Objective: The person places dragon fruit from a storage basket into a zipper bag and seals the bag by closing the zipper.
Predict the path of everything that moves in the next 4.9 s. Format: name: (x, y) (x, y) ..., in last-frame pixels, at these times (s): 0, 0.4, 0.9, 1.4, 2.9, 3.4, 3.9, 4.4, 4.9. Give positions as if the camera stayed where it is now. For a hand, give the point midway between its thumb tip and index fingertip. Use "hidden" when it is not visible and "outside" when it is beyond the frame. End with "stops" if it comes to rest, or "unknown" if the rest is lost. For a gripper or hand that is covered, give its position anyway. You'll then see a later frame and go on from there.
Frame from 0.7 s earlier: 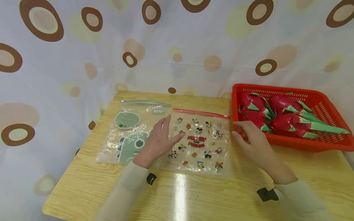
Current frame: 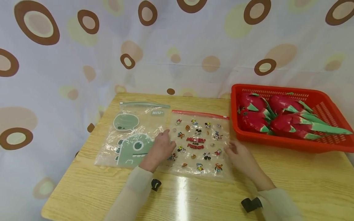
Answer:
clear Mickey bag with red zipper: (196, 145) (197, 146) (198, 146) (194, 144) (184, 126) (191, 124) (205, 130) (205, 136) (204, 136)
left hand: (176, 134) (175, 135) (177, 133) (174, 131) (165, 117) (179, 128) (196, 142) (205, 145) (217, 138)
right hand: (228, 142) (229, 143) (230, 144) (228, 137) (223, 114) (220, 109) (222, 117) (224, 119) (223, 122)

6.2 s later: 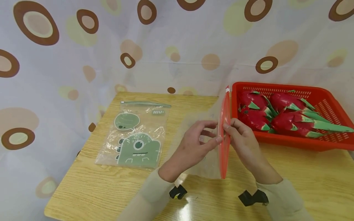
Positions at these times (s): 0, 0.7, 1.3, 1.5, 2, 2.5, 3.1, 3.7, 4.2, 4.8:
clear Mickey bag with red zipper: (205, 140) (205, 142) (207, 144) (210, 145) (207, 136) (210, 128) (210, 126) (208, 133) stops
left hand: (223, 129) (219, 131) (215, 135) (213, 133) (198, 126) (186, 117) (180, 117) (196, 121) (200, 120) (201, 119)
right hand: (225, 125) (220, 131) (219, 131) (224, 135) (241, 134) (255, 126) (254, 121) (242, 123) (241, 124) (245, 125)

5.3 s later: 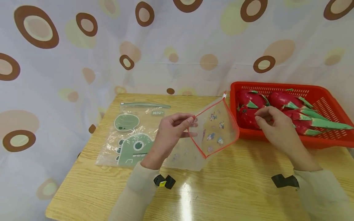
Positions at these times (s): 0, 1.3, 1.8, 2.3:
red dragon fruit with green leaves: (250, 118) (250, 117) (251, 116) (256, 114)
right hand: (256, 116) (247, 116) (248, 115) (254, 110)

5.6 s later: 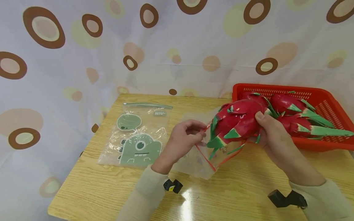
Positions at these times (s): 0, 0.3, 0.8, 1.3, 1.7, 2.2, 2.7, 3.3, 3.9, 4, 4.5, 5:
clear Mickey bag with red zipper: (205, 153) (204, 156) (203, 153) (205, 150) (204, 148) (205, 147) (205, 147) (205, 147) (206, 145) (206, 145) (207, 144) (212, 142)
red dragon fruit with green leaves: (239, 122) (237, 123) (233, 128) (226, 137) (225, 138) (223, 139) (220, 141) (218, 141) (217, 139) (216, 138) (211, 137) (210, 138)
left hand: (208, 130) (209, 131) (208, 125) (210, 125) (212, 127) (215, 129) (215, 126) (215, 125) (216, 126) (216, 126) (212, 123) (207, 130)
right hand: (252, 112) (250, 114) (246, 120) (236, 124) (231, 124) (227, 126) (222, 129) (216, 130) (218, 131) (218, 131) (217, 132) (236, 126)

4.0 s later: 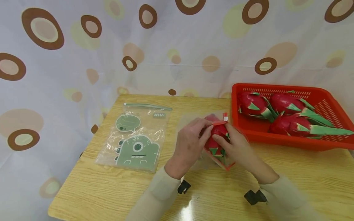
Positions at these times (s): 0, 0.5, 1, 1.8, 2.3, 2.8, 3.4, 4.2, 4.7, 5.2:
clear Mickey bag with red zipper: (206, 145) (207, 144) (211, 141) (211, 138) (210, 129) (212, 126) (219, 129) (222, 129) stops
red dragon fruit with green leaves: (216, 138) (211, 137) (209, 138) (206, 137) (204, 137) (206, 130) (212, 130) (215, 131) stops
left hand: (216, 126) (211, 123) (207, 130) (195, 120) (186, 101) (186, 98) (196, 105) (203, 108) (206, 109) (206, 110)
right hand: (217, 131) (217, 132) (236, 126) (236, 119) (238, 99) (243, 96) (247, 107) (282, 107) (288, 120) (286, 125)

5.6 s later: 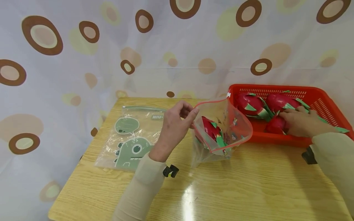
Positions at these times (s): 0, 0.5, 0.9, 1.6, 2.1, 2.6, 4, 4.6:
clear Mickey bag with red zipper: (218, 131) (218, 131) (217, 131) (218, 132) (218, 131) (218, 132) (216, 135) (214, 137)
red dragon fruit with green leaves: (211, 132) (210, 133) (210, 132) (211, 133) (210, 133) (210, 133) (209, 134) (205, 138)
red dragon fruit with green leaves: (284, 125) (280, 121) (275, 116) (272, 105) (270, 92) (263, 85) (224, 100) (208, 116)
right hand: (283, 125) (277, 121) (274, 118) (275, 106) (275, 91) (272, 84) (250, 93) (240, 107)

